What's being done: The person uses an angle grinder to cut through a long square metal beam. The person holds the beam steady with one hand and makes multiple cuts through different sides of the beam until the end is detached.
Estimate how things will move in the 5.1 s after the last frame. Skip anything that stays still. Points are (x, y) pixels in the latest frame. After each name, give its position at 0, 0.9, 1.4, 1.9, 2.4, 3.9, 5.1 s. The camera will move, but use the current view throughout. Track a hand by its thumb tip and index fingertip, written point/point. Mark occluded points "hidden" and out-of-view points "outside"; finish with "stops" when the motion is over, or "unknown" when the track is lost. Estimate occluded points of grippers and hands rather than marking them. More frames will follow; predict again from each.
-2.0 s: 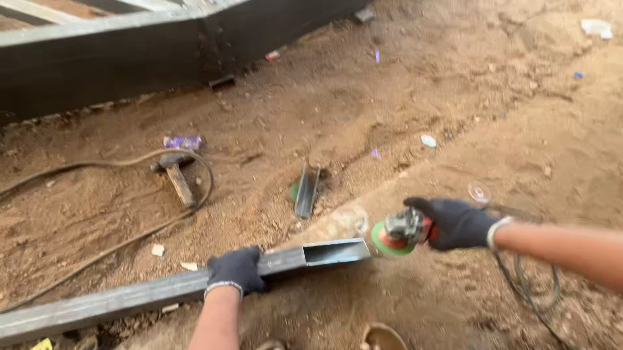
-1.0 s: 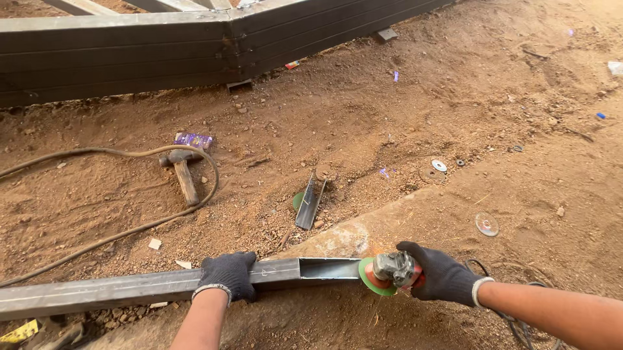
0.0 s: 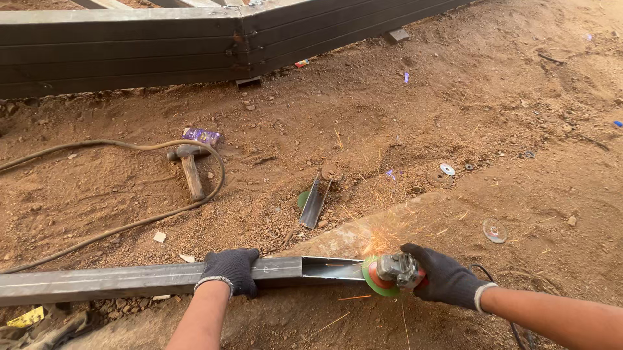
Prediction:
long square metal beam: (131, 281) (131, 283) (128, 285) (128, 288) (127, 291) (135, 296) (133, 298)
red angle grinder with green disc: (407, 272) (403, 275) (400, 273) (399, 274) (416, 276) (406, 211) (401, 216)
right hand: (415, 287)/(402, 247) (409, 291)/(398, 251) (407, 289)/(395, 248) (408, 291)/(393, 247) (423, 290)/(405, 249) (415, 221)/(375, 217) (412, 224)/(377, 223)

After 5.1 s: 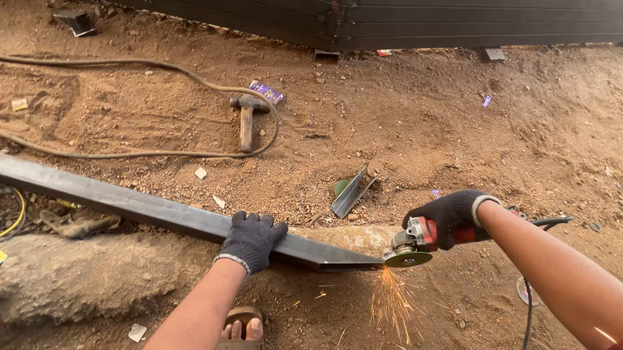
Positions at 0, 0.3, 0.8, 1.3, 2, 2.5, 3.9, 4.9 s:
red angle grinder with green disc: (440, 233) (439, 231) (434, 232) (426, 232) (415, 231) (408, 230) (437, 232) (452, 235)
right hand: (450, 246)/(410, 231) (450, 245)/(409, 233) (444, 247)/(403, 236) (437, 246)/(397, 234) (420, 245)/(384, 230) (412, 245)/(376, 230) (440, 246)/(403, 232) (455, 247)/(419, 232)

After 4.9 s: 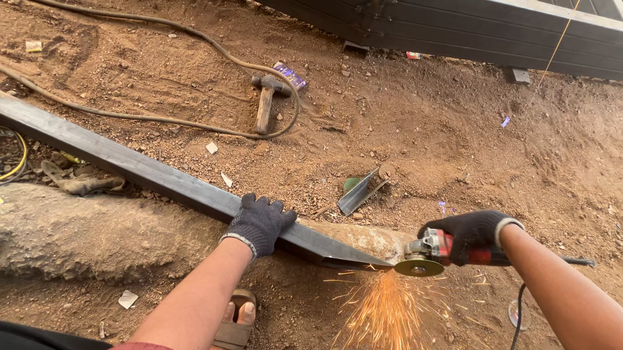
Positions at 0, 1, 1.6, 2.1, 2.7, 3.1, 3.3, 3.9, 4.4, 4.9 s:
long square metal beam: (177, 186) (174, 183) (174, 182) (178, 181) (183, 187) (201, 192) stops
red angle grinder with green disc: (456, 250) (434, 242) (398, 236) (397, 230) (512, 298) (414, 321) (397, 318) (396, 323) (397, 312) (397, 302)
left hand: (270, 239)/(292, 216) (273, 240)/(296, 213) (277, 237)/(296, 213) (277, 238)/(300, 214) (304, 259)/(324, 235) (319, 259)/(326, 234) (318, 261)/(322, 237) (319, 265)/(328, 238) stops
right hand: (458, 262)/(422, 242) (434, 255)/(400, 231) (396, 249)/(365, 226) (396, 244)/(363, 217) (485, 303)/(487, 251) (404, 348)/(429, 292) (391, 344)/(411, 289) (391, 348)/(405, 293) (395, 340)/(405, 285) (394, 332)/(404, 277)

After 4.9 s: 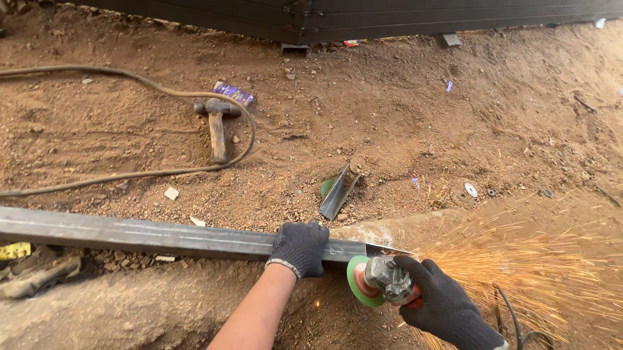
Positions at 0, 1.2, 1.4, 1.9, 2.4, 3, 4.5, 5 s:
red angle grinder with green disc: (396, 283) (401, 278) (405, 277) (398, 273) (400, 274) (400, 283) (401, 264) (402, 271)
right hand: (402, 311)/(396, 258) (404, 304)/(401, 253) (411, 302)/(405, 251) (402, 297)/(397, 247) (406, 303)/(399, 250) (406, 308)/(396, 254) (406, 288)/(398, 239) (411, 295)/(398, 245)

